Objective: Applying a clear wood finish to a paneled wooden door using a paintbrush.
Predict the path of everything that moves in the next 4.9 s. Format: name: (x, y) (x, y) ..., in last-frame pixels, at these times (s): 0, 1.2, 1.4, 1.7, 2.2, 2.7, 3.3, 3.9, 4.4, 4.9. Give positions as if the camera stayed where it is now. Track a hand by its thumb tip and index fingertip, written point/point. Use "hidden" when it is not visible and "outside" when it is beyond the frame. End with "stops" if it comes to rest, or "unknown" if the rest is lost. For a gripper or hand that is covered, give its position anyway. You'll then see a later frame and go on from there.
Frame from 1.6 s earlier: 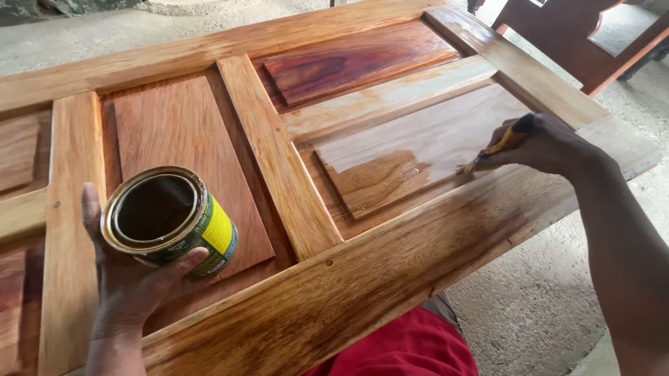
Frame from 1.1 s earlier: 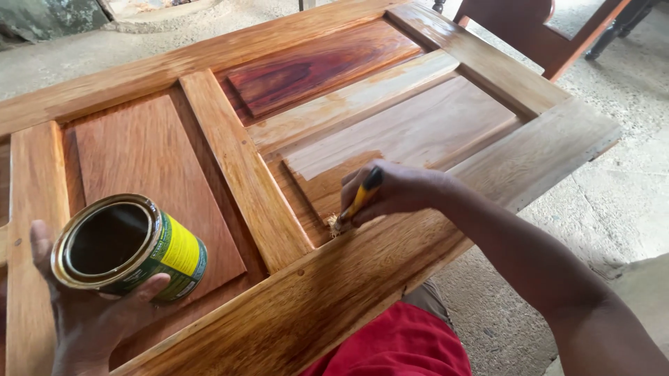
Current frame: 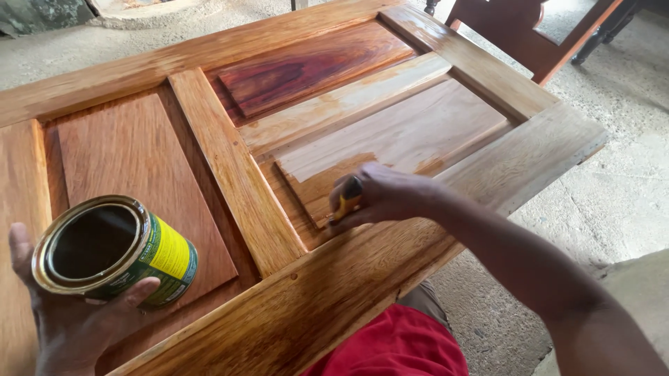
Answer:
open green and yellow varnish can: (115, 253) (100, 256) (99, 258) (103, 260) (122, 245) (141, 241) (144, 239) (138, 245) (130, 247) (131, 246)
paintbrush with yellow and black handle: (345, 201) (291, 141) (280, 118) (277, 128) (273, 135) (278, 141) (362, 98) (296, 133) (351, 86) (376, 81)
left hand: (148, 287)/(10, 235) (161, 276)/outside (162, 276)/outside (160, 278)/outside (166, 255)/outside (185, 246)/(53, 251) (187, 244)/(57, 252) (189, 247)/(19, 262) (184, 252)/(11, 265) (181, 251)/(18, 269)
right hand: (341, 232)/(344, 224) (275, 152)/(291, 156) (265, 130)/(276, 119) (267, 145)/(268, 135) (265, 149)/(274, 140) (273, 158)/(273, 149) (361, 108)/(369, 101) (290, 150)/(289, 144) (345, 109)/(354, 99) (369, 94)/(370, 91)

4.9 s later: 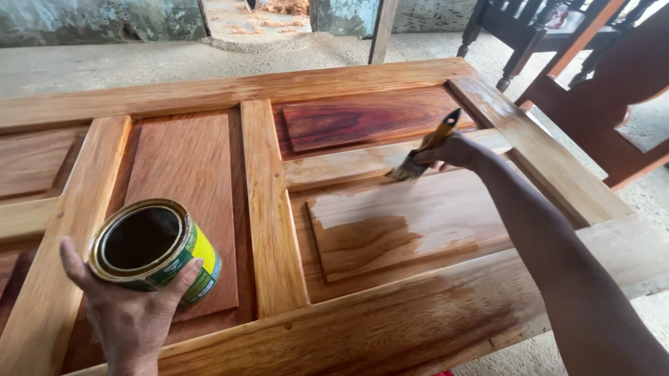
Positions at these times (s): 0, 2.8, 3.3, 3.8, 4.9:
open green and yellow varnish can: (155, 252) hidden hidden (184, 237) (188, 235)
paintbrush with yellow and black handle: (426, 146) (414, 161) (525, 137) (370, 158) (196, 179)
right hand: (417, 157)/(419, 154) (409, 162)/(414, 163) (511, 135)/(522, 140) (363, 163)/(373, 160) (174, 220)/(188, 199)

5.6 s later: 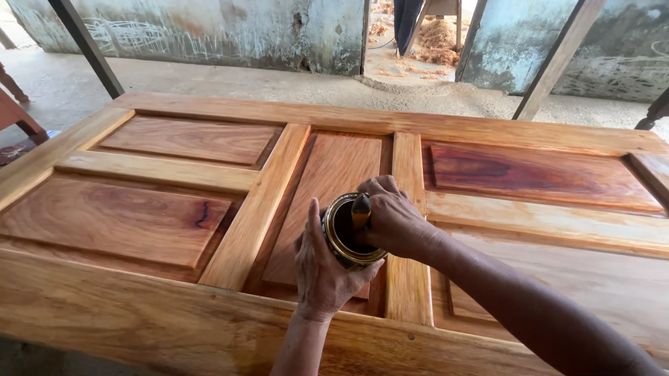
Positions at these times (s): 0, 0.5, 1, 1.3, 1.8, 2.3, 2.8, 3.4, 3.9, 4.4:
open green and yellow varnish can: (352, 232) (351, 231) (353, 231) (350, 231) (343, 229) (344, 229) (342, 231) (341, 228) (353, 237) (387, 257)
paintbrush with yellow and black handle: (361, 212) (368, 228) (390, 170) (431, 186) (527, 229) (561, 252) (511, 236) (586, 240) (538, 254) (505, 231)
left hand: (383, 258)/(310, 200) (381, 260)/(306, 203) (383, 260)/(308, 205) (377, 258)/(305, 205) (370, 251)/(295, 204) (372, 251)/(294, 204) (367, 250)/(291, 203) (367, 250)/(290, 204) (379, 263)/(300, 205) (410, 296)/(342, 218)
right hand: (360, 232)/(361, 218) (368, 248)/(362, 238) (376, 200)/(387, 204) (416, 199)/(420, 204) (508, 223)/(506, 229) (545, 249)/(559, 252) (492, 235)/(501, 238) (555, 232)/(560, 241) (519, 250)/(525, 257) (491, 226)/(495, 232)

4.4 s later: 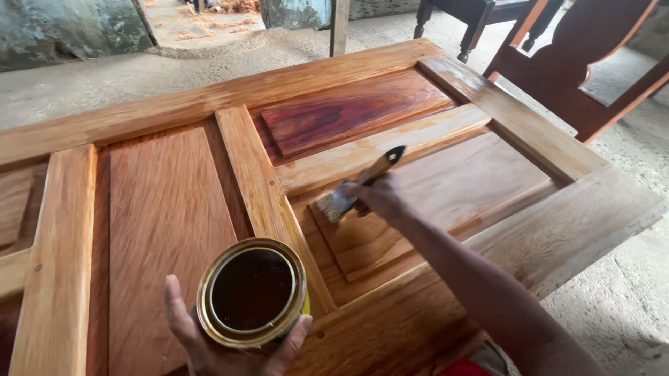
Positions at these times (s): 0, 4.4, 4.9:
paintbrush with yellow and black handle: (361, 184) (510, 84) (500, 92)
right hand: (348, 186)/(354, 188) (498, 90)/(507, 85) (484, 100)/(494, 98)

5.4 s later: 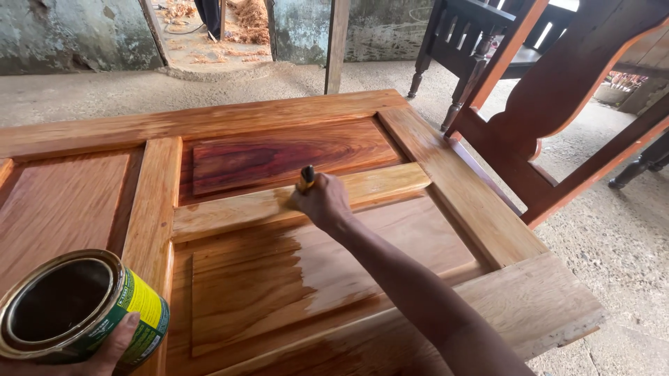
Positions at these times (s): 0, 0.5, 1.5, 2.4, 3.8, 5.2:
open green and yellow varnish can: hidden (76, 314) (65, 324) (58, 329) (78, 327) (75, 320)
paintbrush with yellow and black handle: (303, 184) (380, 170) (228, 183) (272, 190) (75, 304) (213, 185)
right hand: (292, 196)/(307, 195) (365, 172)/(379, 171) (209, 190)/(223, 187) (256, 194)/(269, 192) (93, 344)/(79, 325) (202, 186)/(212, 192)

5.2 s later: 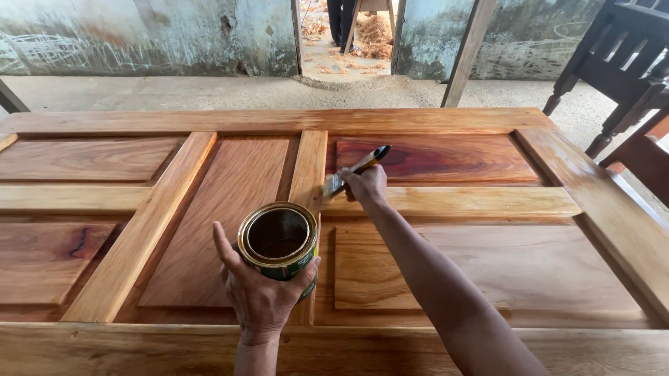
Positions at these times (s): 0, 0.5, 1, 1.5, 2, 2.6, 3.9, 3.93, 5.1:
paintbrush with yellow and black handle: (353, 171) (359, 177) (477, 178) (377, 174) (473, 160) (391, 184) (513, 177) (512, 178) (532, 207)
left hand: (315, 259)/(211, 227) (316, 260)/(214, 226) (312, 259)/(211, 226) (309, 263)/(207, 228) (309, 260)/(208, 226) (306, 259)/(206, 224) (302, 266)/(210, 231) (304, 267)/(212, 231) (297, 284)/(221, 252)
right hand: (345, 171)/(350, 178) (351, 173)/(357, 181) (466, 172)/(469, 182) (377, 178)/(383, 182) (456, 162)/(468, 167) (381, 188)/(387, 187) (492, 177)/(502, 184) (494, 178)/(505, 185) (523, 198)/(539, 206)

